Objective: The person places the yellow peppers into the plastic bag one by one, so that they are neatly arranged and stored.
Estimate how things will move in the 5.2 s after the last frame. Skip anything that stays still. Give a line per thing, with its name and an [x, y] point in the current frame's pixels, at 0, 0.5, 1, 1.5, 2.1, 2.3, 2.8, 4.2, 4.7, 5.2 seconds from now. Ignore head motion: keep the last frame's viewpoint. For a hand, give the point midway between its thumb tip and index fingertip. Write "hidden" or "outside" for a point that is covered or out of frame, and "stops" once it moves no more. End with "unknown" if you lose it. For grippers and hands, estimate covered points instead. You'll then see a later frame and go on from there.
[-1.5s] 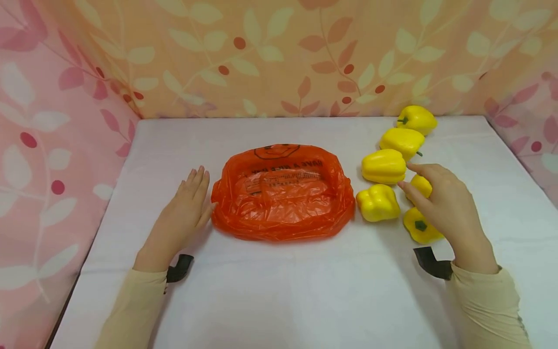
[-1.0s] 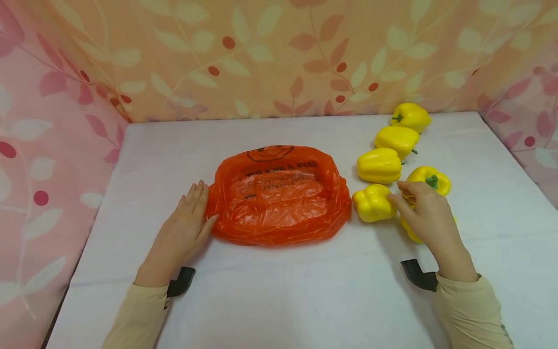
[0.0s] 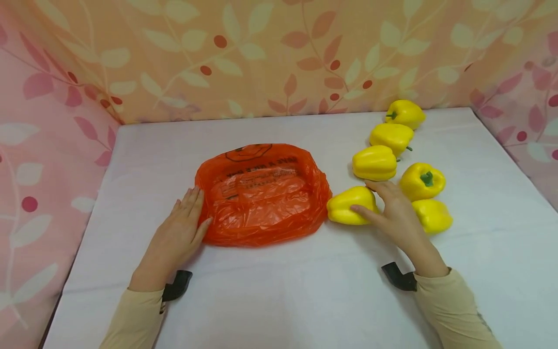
yellow bell pepper: [351, 207] [349, 211] [349, 212] [353, 205] [346, 198] [345, 193] [310, 179] [235, 169] [222, 174] [218, 177]
red plastic bag: [262, 195] [262, 195] [262, 195] [259, 197] [256, 199] [253, 199] [253, 199] [240, 206] stops
right hand: [359, 195] [351, 198] [353, 203] [356, 199] [347, 198] [347, 196] [312, 180] [232, 169] [219, 172] [216, 173]

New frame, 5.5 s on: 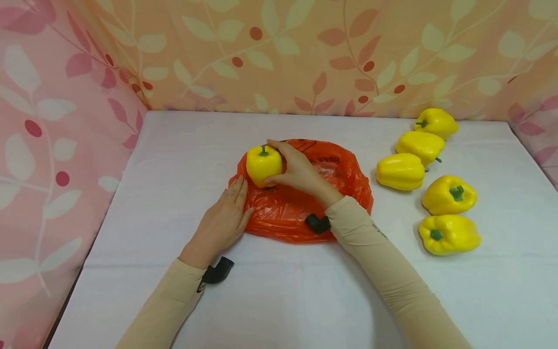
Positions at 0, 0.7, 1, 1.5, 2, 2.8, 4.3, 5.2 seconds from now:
yellow bell pepper: [449, 236] [449, 236] [449, 236] [449, 236] [449, 236] [449, 236] [447, 230] [428, 230]
right hand: [263, 160] [264, 161] [263, 164] [268, 163] [302, 160] [412, 208] [458, 221] [450, 221]

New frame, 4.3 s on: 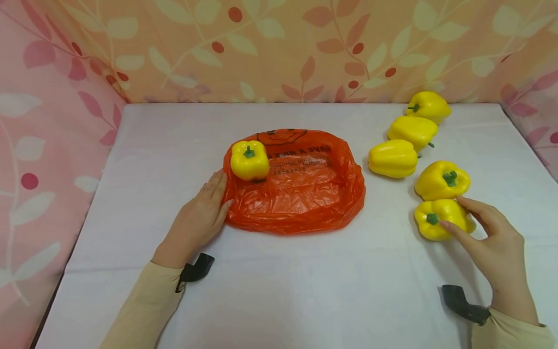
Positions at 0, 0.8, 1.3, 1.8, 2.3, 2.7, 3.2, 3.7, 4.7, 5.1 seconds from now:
yellow bell pepper: [441, 219] [423, 220] [405, 221] [409, 220] [410, 220] [411, 220] [411, 220] [410, 219] [379, 197] [346, 192]
right hand: [453, 210] [444, 210] [428, 211] [424, 211] [420, 214] [417, 216] [417, 216] [415, 216] [383, 196] [351, 192]

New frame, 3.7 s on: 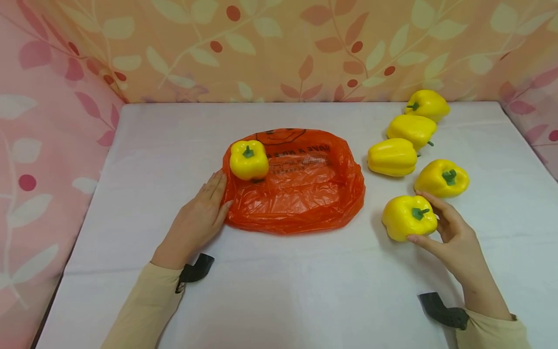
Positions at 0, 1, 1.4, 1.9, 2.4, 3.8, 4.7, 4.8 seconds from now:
yellow bell pepper: [410, 218] [380, 196] [348, 191] [317, 189] [278, 192] [261, 196] [256, 193] [256, 193]
right hand: [415, 215] [383, 195] [350, 191] [316, 188] [276, 190] [266, 193] stops

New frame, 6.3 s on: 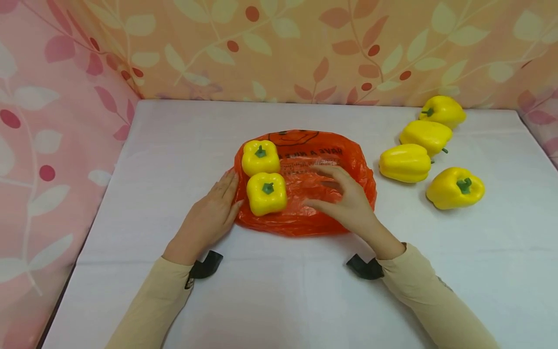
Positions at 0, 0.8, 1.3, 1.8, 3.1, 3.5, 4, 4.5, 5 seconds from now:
right hand: [309, 186] [371, 188] [408, 185] [445, 175] [466, 177] [464, 180] [463, 181] [468, 178] [466, 176]

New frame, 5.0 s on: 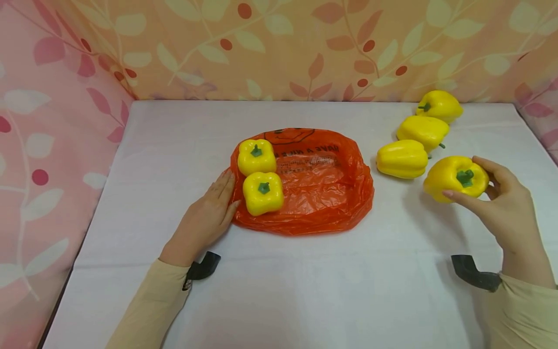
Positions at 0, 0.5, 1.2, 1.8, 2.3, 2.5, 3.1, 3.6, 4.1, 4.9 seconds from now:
yellow bell pepper: [456, 179] [432, 174] [363, 169] [319, 176] [301, 178] [299, 179] stops
right hand: [464, 172] [435, 169] [363, 168] [314, 174] [296, 176] [293, 177] [292, 179] [292, 181] [295, 179] [342, 161]

